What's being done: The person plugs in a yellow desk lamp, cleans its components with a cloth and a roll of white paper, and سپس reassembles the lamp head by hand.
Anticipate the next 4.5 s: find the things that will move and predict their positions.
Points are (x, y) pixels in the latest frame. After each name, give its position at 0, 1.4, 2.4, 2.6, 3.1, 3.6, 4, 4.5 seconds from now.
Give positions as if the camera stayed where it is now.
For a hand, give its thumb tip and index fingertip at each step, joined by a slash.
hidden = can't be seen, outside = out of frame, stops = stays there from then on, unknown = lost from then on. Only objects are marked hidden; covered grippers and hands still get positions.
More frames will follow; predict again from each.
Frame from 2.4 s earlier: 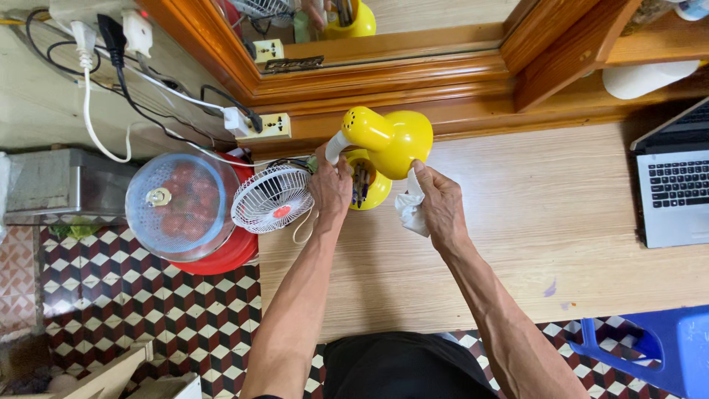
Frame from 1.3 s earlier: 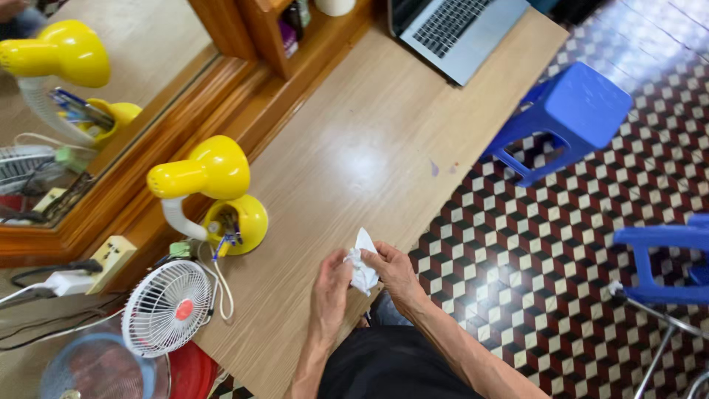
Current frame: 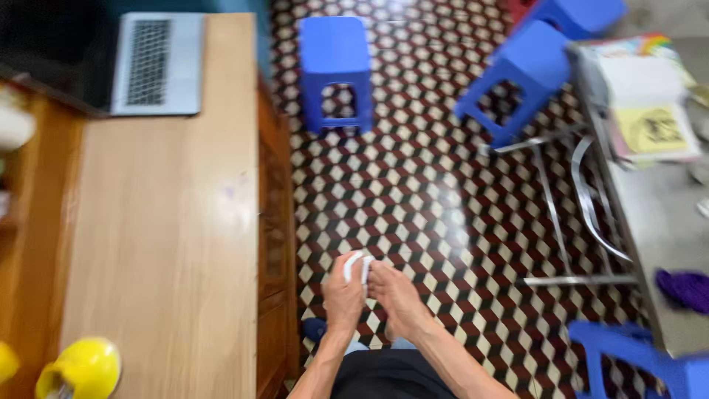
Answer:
yellow desk lamp: (80, 371) (80, 371) (80, 371) (80, 371) (80, 371) (80, 371) (71, 333) (157, 272)
crumpled white tissue: (358, 268) outside (230, 330) (220, 320) (212, 321) (163, 322) (171, 312) (183, 298)
blue and white pen: hidden hidden hidden hidden outside (188, 392) (188, 392) hidden
left hand: (359, 260)/(358, 252) outside (62, 382)/outside (73, 378)/(64, 397) outside (132, 381)/outside (93, 372)/outside (161, 316)/(89, 346)
right hand: (373, 267)/(360, 265) (304, 345)/(306, 332) (215, 325)/(214, 323) (203, 317)/(203, 315) (195, 318)/(196, 319) (154, 317)/(152, 314) (87, 359)/(81, 354) (183, 293)/(174, 283)

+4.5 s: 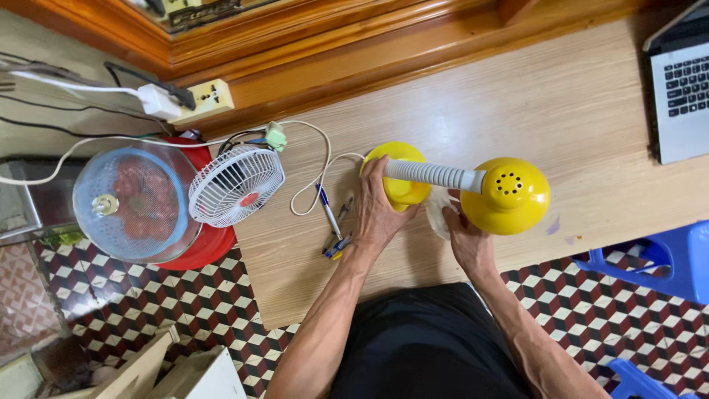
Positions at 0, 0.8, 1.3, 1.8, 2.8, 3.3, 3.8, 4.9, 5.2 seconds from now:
yellow desk lamp: (471, 186) (469, 176) (474, 176) (480, 170) (482, 172) (482, 172) (476, 171) (483, 172) (482, 175)
crumpled white tissue: (439, 211) (420, 189) (406, 179) (410, 180) (412, 179) hidden hidden hidden hidden
left hand: (419, 201)/(382, 156) (423, 206)/(389, 154) (420, 202)/(396, 156) (403, 203)/(398, 147) (429, 214)/(401, 154) (432, 214)/(398, 157) (431, 213)/(396, 158) (426, 205)/(396, 156) (431, 215)/(398, 160)
right hand: (446, 211)/(451, 193) (434, 221)/(431, 203) (410, 198)/(410, 190) (423, 197)/(414, 192) (412, 163)/(404, 166) (404, 171)/(406, 158) (415, 169)/(415, 165) (420, 178)/(411, 180) (404, 177)/(402, 167)

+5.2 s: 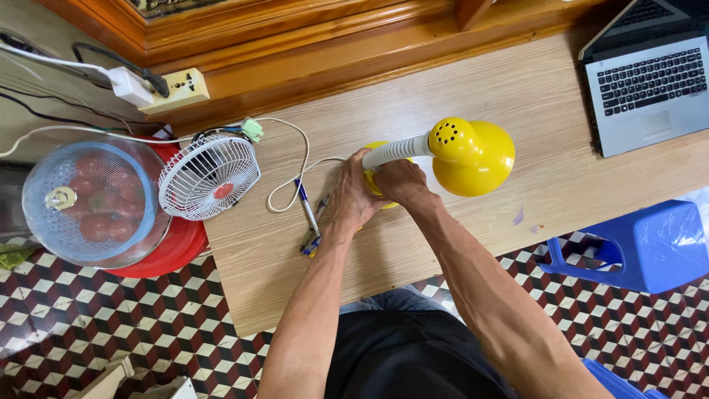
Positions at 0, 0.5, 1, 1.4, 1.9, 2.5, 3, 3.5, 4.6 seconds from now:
left hand: (401, 202)/(368, 150) (401, 199)/(368, 149) (388, 197)/(366, 148) (392, 198)/(364, 148) (395, 198)/(365, 147) (396, 194)/(367, 146) (398, 197)/(367, 144) (400, 196)/(370, 144) (387, 186)/(365, 141)
right hand: (374, 169)/(372, 160) (387, 178)/(390, 171) (382, 170)/(379, 170) (386, 174)/(391, 171) (380, 164)/(384, 161) (383, 167)/(390, 158) (382, 161)/(385, 158) (378, 147)/(383, 145) (386, 191)/(380, 184)

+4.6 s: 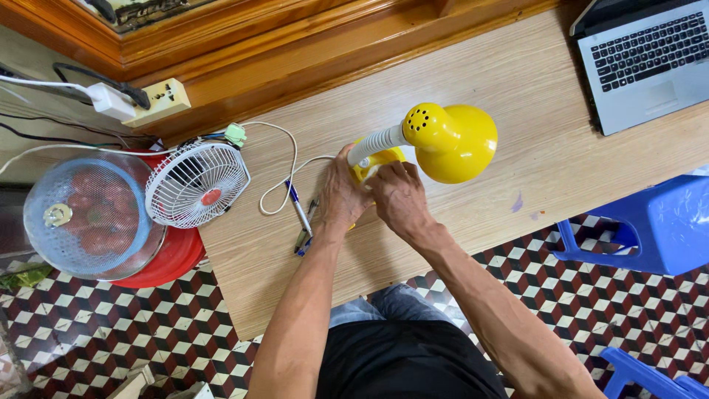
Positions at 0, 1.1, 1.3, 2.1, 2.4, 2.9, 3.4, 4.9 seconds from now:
yellow desk lamp: (427, 142) (430, 137) (433, 131) (439, 207) (443, 204) (436, 207) (448, 208) (454, 184)
crumpled white tissue: hidden (392, 138) (425, 140) (503, 143) (535, 115) (467, 103) (503, 164) (359, 289)
dark-capped pen: (298, 207) (298, 207) (298, 207) (298, 207) (298, 207) (298, 207) (298, 207) (309, 234)
left hand: (379, 184)/(353, 140) (384, 192)/(354, 140) (387, 188)/(356, 136) (405, 175)/(388, 146) (409, 176)/(388, 147) (399, 178)/(387, 154) (408, 172)/(388, 148) (301, 247)/(296, 244)
right hand: (377, 189)/(370, 182) (397, 152)/(394, 148) (379, 134)/(376, 127) (419, 193)/(419, 187) (428, 172)/(431, 160) (395, 147)/(388, 143) (410, 220)/(416, 204) (391, 271)/(403, 253)

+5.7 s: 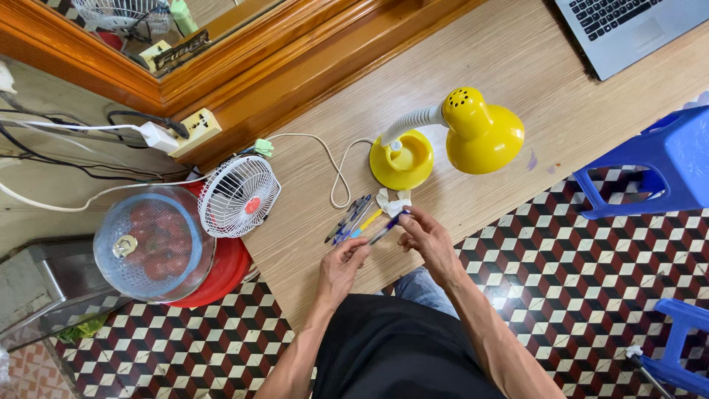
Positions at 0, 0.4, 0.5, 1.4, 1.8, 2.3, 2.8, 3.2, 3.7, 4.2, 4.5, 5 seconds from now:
yellow and blue pen: (367, 223) (367, 223) (367, 223) (373, 220) (394, 214) (379, 208) (384, 213) (389, 210) (410, 181) (422, 156) (415, 151) (415, 151)
dark-capped pen: (385, 229) (429, 165) (423, 159) (428, 155) stops
grey pen: (341, 224) (341, 224) (341, 224) (368, 211) (404, 205) (424, 205) (442, 162) (433, 149) stops
blue ballpoint pen: (353, 219) (353, 219) (353, 219) (367, 219) (385, 215) (369, 211) (377, 220) (383, 219) (398, 207) (384, 210) (393, 207) (428, 170)
blue and white pen: (357, 224) (357, 224) (357, 224) (366, 224) (384, 220) (366, 205) (374, 213) (379, 213) (393, 201) (378, 203) (387, 197) (385, 193)
left hand: (366, 248)/(366, 240) (358, 237)/(342, 212) (358, 240)/(342, 211) (370, 228)/(379, 223) (389, 221)/(401, 221) (378, 215)/(388, 212) (383, 224)/(392, 219) (386, 220)/(398, 217) (401, 204)/(412, 199) (383, 204)/(399, 198) (394, 201)/(408, 192) (389, 203)/(378, 196)
right hand: (408, 220)/(403, 215) (447, 173)/(444, 167) (436, 166)/(434, 160) (404, 213)/(394, 217) (406, 211)/(403, 210) (437, 197)/(438, 189) (459, 168)/(457, 162) (442, 165)/(456, 156) (422, 209)/(416, 207) (434, 166)/(442, 159) (413, 221)/(410, 215) (444, 185)/(444, 184)

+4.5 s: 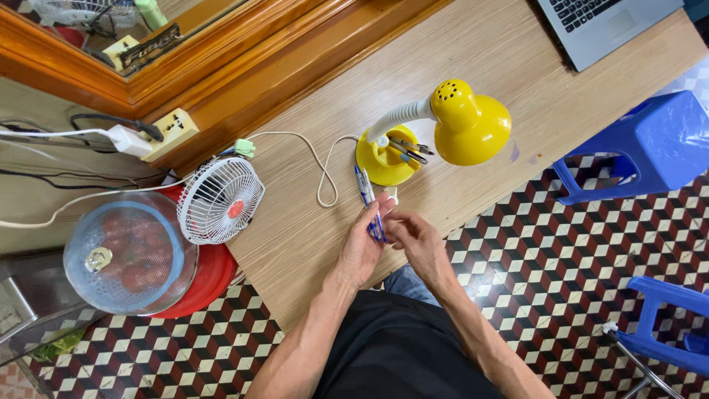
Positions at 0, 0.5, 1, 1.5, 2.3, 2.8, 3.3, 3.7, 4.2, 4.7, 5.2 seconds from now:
yellow desk lamp: (441, 126) (441, 126) (441, 126) (438, 117) (434, 121) (428, 125) (306, 98) (295, 98) (287, 105) stops
crumpled white tissue: (390, 196) (390, 196) (390, 196) (390, 196) (390, 196) (390, 196) (390, 196) (390, 196) (354, 209) (355, 214) (263, 190)
blue ballpoint pen: (372, 208) (406, 169) (401, 162) (401, 162) hidden hidden hidden hidden hidden hidden hidden
blue and white pen: (366, 199) (364, 196) (382, 166) (401, 150) hidden hidden hidden hidden hidden hidden hidden
left hand: (374, 204)/(387, 194) (369, 206)/(357, 198) (383, 173)/(391, 175) (369, 161)/(373, 155) (373, 172)/(347, 134) (388, 183)/(352, 126) (292, 142)/(251, 123) (277, 155)/(249, 147) (272, 153)/(260, 152) (356, 230)/(352, 207) (287, 204)/(271, 189)
right hand: (393, 223)/(390, 217) (422, 186)/(422, 184) (431, 177)/(433, 175) (404, 177)/(425, 148) (395, 188)/(393, 151) (396, 169)/(401, 139) (314, 157)/(304, 125) (292, 153)/(301, 120) (366, 224)/(354, 197) (364, 215)/(352, 215) (386, 242)/(386, 236)

